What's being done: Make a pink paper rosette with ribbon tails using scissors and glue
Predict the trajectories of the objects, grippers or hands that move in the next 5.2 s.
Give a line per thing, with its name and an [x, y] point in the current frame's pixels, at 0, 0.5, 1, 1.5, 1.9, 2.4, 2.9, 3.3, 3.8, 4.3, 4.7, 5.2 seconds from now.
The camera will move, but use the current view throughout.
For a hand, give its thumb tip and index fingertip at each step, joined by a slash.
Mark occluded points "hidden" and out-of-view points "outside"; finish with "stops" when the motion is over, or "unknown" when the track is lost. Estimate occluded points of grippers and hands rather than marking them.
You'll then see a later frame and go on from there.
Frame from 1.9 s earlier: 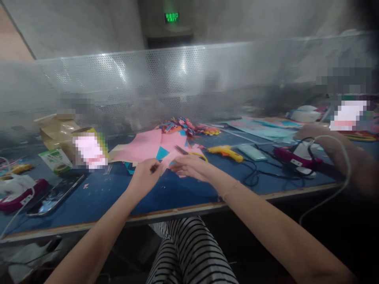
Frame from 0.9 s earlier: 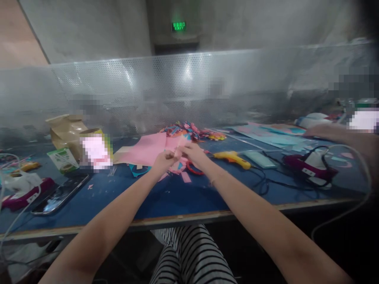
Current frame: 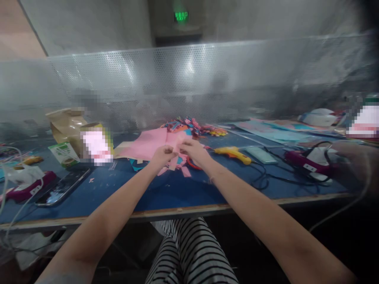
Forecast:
left hand: [178, 154]/[174, 155] [180, 157]/[175, 157] [180, 158]/[176, 158] [182, 161]/[177, 160] [182, 162]/[176, 161] [183, 157]/[179, 159] stops

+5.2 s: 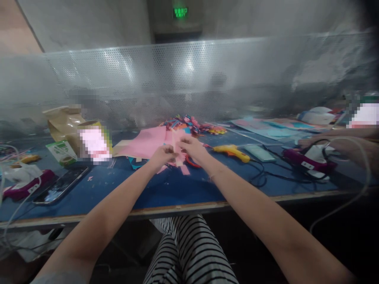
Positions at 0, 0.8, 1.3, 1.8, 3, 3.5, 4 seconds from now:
pink paper ribbon strips: [178, 151] [178, 150] [167, 146] [171, 153] [169, 158] [172, 159] [174, 157]
red and yellow scissors: [192, 162] [192, 162] [192, 162] [192, 162] [184, 140] [185, 143] [188, 142]
left hand: [180, 155]/[175, 155] [178, 156]/[174, 155] [164, 140]/[159, 138] [171, 144]/[169, 144] [174, 148]/[171, 149] [173, 148]/[172, 147] [170, 144]/[168, 146]
right hand: [176, 144]/[181, 144] [180, 141]/[184, 141] [176, 155]/[177, 154] [172, 153]/[176, 156] [173, 146]/[182, 143] [177, 146]/[184, 141] [180, 144]/[187, 140]

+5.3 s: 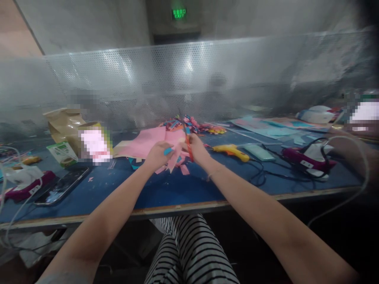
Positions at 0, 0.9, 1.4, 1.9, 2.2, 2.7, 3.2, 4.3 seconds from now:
pink paper ribbon strips: [175, 157] [172, 158] [174, 160] [172, 164] [172, 165] [173, 162] [173, 162] [163, 154]
red and yellow scissors: [188, 141] [185, 141] [187, 144] [183, 140] [181, 140] [186, 136] [195, 137] [184, 150]
left hand: [175, 151]/[175, 148] [168, 146]/[167, 149] [170, 147]/[167, 150] [175, 152]/[162, 156] [175, 151]/[162, 157] [172, 148]/[168, 153] [179, 160]/[174, 162] [168, 145]/[167, 149]
right hand: [179, 144]/[186, 140] [178, 146]/[186, 141] [178, 147]/[187, 143] [175, 153]/[178, 146] [173, 156]/[179, 145] [178, 145]/[185, 140] [195, 139]/[200, 136] [179, 154]/[186, 153]

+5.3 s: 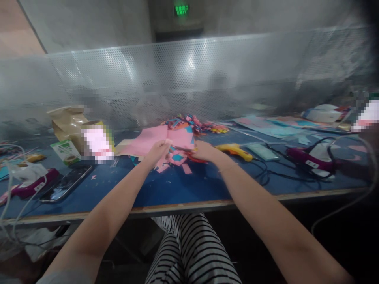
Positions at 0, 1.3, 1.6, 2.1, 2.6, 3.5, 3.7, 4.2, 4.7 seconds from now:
pink paper ribbon strips: [163, 157] [172, 156] [173, 160] [173, 158] [175, 156] [177, 159] stops
left hand: [172, 144]/[172, 148] [177, 147]/[174, 148] [181, 149]/[179, 148] [166, 140]/[167, 142] [155, 140]/[151, 147] [154, 139]/[153, 142] [154, 141]/[151, 143] [157, 142]/[151, 147] [158, 144]/[158, 149]

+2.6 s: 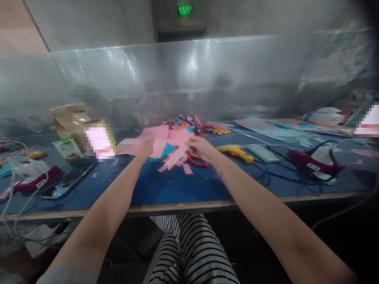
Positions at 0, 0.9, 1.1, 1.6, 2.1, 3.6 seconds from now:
left hand: [156, 140]/[152, 146] [154, 139]/[154, 141] [154, 141]/[152, 143] [158, 141]/[152, 147] [159, 144]/[159, 148] [169, 142]/[168, 145]

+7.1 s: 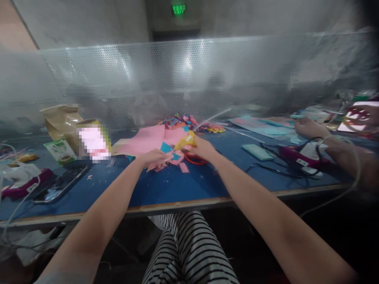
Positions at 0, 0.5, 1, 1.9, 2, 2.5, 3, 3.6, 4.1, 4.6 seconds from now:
pink paper ribbon strips: [160, 161] [159, 158] [154, 157] [163, 149] [163, 148] [160, 151] [159, 158] [165, 162] stops
yellow glue gun: [187, 141] [193, 138] [201, 140] [216, 144] stops
pink paper rosette with blue center: [176, 157] [176, 157] [176, 157] [174, 157] [174, 155] [174, 148] [183, 137] [182, 140] stops
left hand: [171, 158]/[167, 165] [169, 153]/[167, 158] [163, 146]/[162, 151] [168, 158]/[165, 153] [166, 154]/[164, 151] [165, 145]/[163, 147] [167, 148]/[165, 147] [177, 154]/[176, 150] [178, 153]/[176, 151] [179, 151]/[175, 152]

